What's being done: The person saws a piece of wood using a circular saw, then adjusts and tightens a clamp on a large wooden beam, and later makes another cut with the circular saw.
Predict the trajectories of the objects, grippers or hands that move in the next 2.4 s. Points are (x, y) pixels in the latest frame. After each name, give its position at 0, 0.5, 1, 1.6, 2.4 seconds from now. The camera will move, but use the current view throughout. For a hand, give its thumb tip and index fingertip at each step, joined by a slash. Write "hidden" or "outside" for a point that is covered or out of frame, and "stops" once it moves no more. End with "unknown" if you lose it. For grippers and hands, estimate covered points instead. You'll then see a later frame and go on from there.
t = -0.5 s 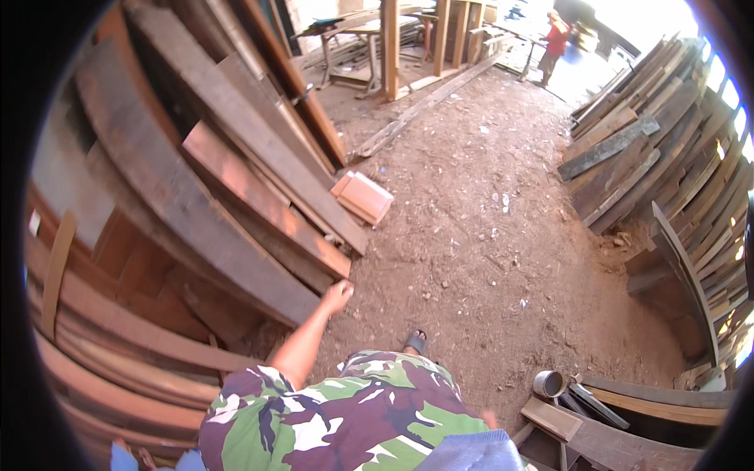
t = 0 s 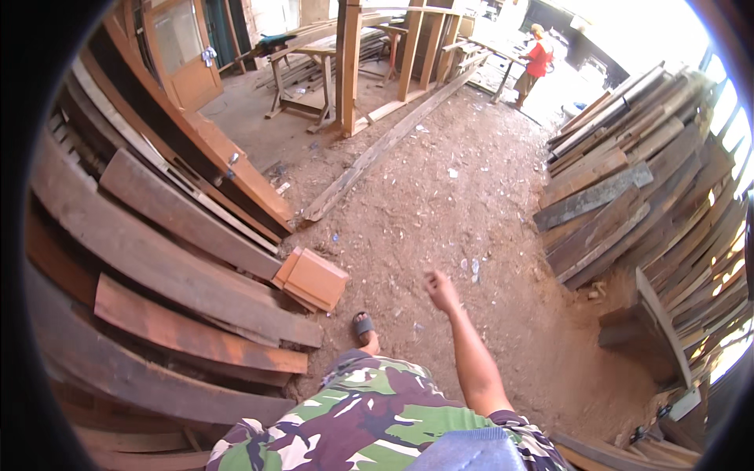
left hand: (308, 403)/(305, 408) (295, 183)/(297, 184) (286, 239)/(287, 246) (228, 127)/(227, 130) (207, 155)/(209, 157)
right hand: (425, 282)/(427, 272) (439, 304)/(443, 309) (336, 94)/(337, 95) (314, 109)/(318, 110) (171, 95)/(170, 95)

